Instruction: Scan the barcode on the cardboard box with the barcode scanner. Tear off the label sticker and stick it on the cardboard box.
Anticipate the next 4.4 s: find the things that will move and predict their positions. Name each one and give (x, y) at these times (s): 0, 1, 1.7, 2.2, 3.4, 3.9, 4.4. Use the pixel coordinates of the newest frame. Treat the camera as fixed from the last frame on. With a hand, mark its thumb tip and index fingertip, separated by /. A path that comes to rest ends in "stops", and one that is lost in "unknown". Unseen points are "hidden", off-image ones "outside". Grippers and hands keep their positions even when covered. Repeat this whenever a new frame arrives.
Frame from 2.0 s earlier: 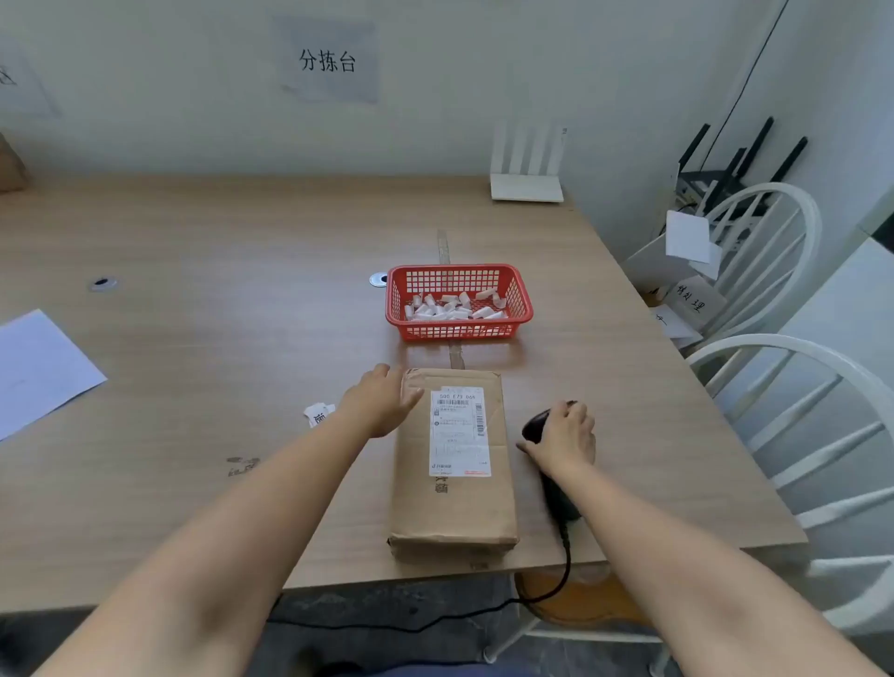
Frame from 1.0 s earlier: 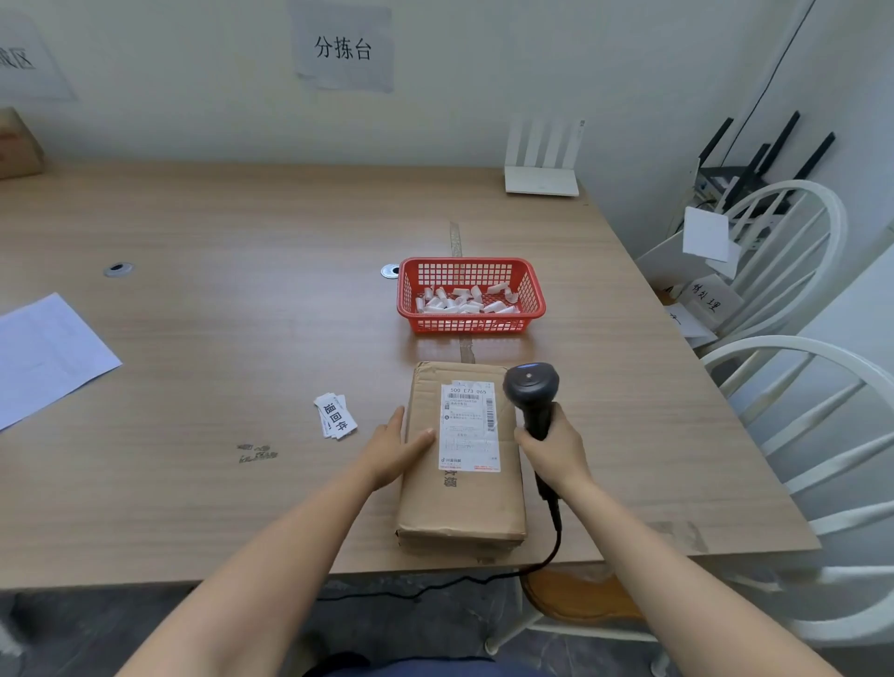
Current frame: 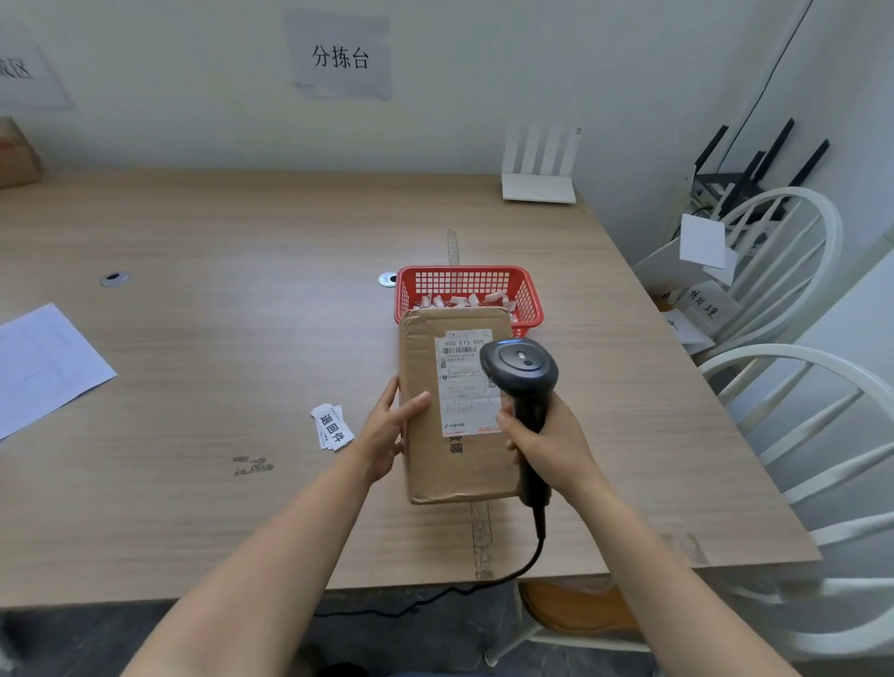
cardboard box with shipping label: (458, 405) (461, 398) (470, 431) (457, 436) stops
black barcode scanner: (527, 405) (524, 415) (570, 430) (565, 439) (555, 443) stops
white label sticker with black characters: (331, 427) (331, 427) (331, 427) (331, 427) (328, 418) (326, 417) (330, 378)
left hand: (433, 397)/(419, 371) (442, 388)/(423, 366) (437, 407)/(431, 403) (397, 426)/(382, 410) (331, 425)/(325, 413) (333, 426)/(326, 404) (325, 379)/(328, 378)
right hand: (495, 414)/(507, 403) (498, 411)/(499, 421) (546, 413)/(552, 419) (542, 448)/(581, 429) (338, 439)/(359, 432) (350, 432)/(352, 434) (368, 381)/(367, 387)

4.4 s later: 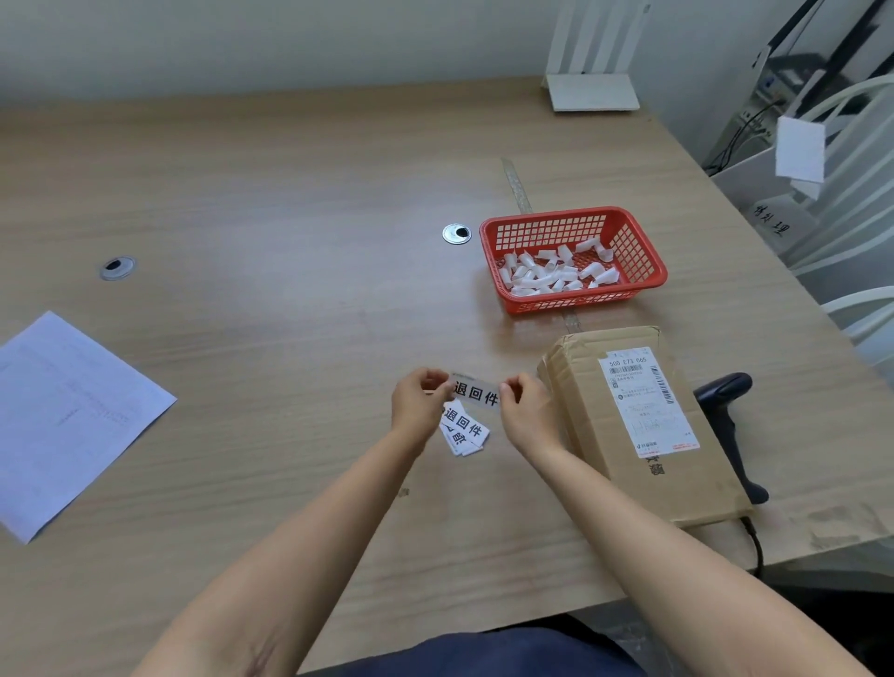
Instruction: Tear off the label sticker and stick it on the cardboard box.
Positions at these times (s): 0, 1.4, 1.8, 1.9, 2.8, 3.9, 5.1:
white label sticker with black characters: (476, 392) (574, 303) (584, 316) (586, 317) (582, 329) (790, 290) (692, 301)
left hand: (449, 384)/(453, 382) (565, 309)/(590, 308) (577, 318)/(592, 324) (577, 321)/(596, 326) (577, 327)/(590, 336) (570, 294)/(582, 295) (652, 293)/(660, 311)
right hand: (504, 383)/(500, 388) (579, 308)/(574, 290) (587, 322)/(579, 303) (589, 324)/(582, 305) (579, 338)/(574, 324) (832, 298)/(822, 298) (671, 328)/(678, 312)

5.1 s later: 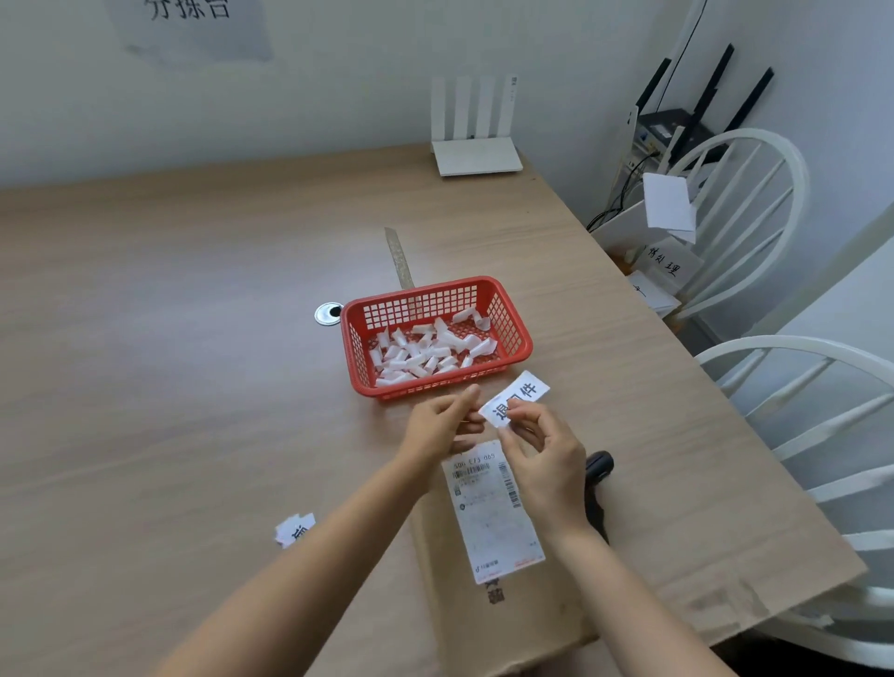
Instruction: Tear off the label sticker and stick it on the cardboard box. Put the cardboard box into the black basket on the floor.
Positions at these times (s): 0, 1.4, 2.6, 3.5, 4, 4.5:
cardboard box with shipping label: (500, 551) (500, 551) (515, 512) outside outside outside
white label sticker with black characters: (514, 399) (468, 430) (518, 423) outside outside outside
left hand: (481, 389)/(489, 410) (447, 427)/(430, 426) (490, 581)/(454, 459) outside outside outside
right hand: (500, 428)/(504, 411) (476, 421)/(496, 414) (520, 555)/(579, 486) outside outside outside

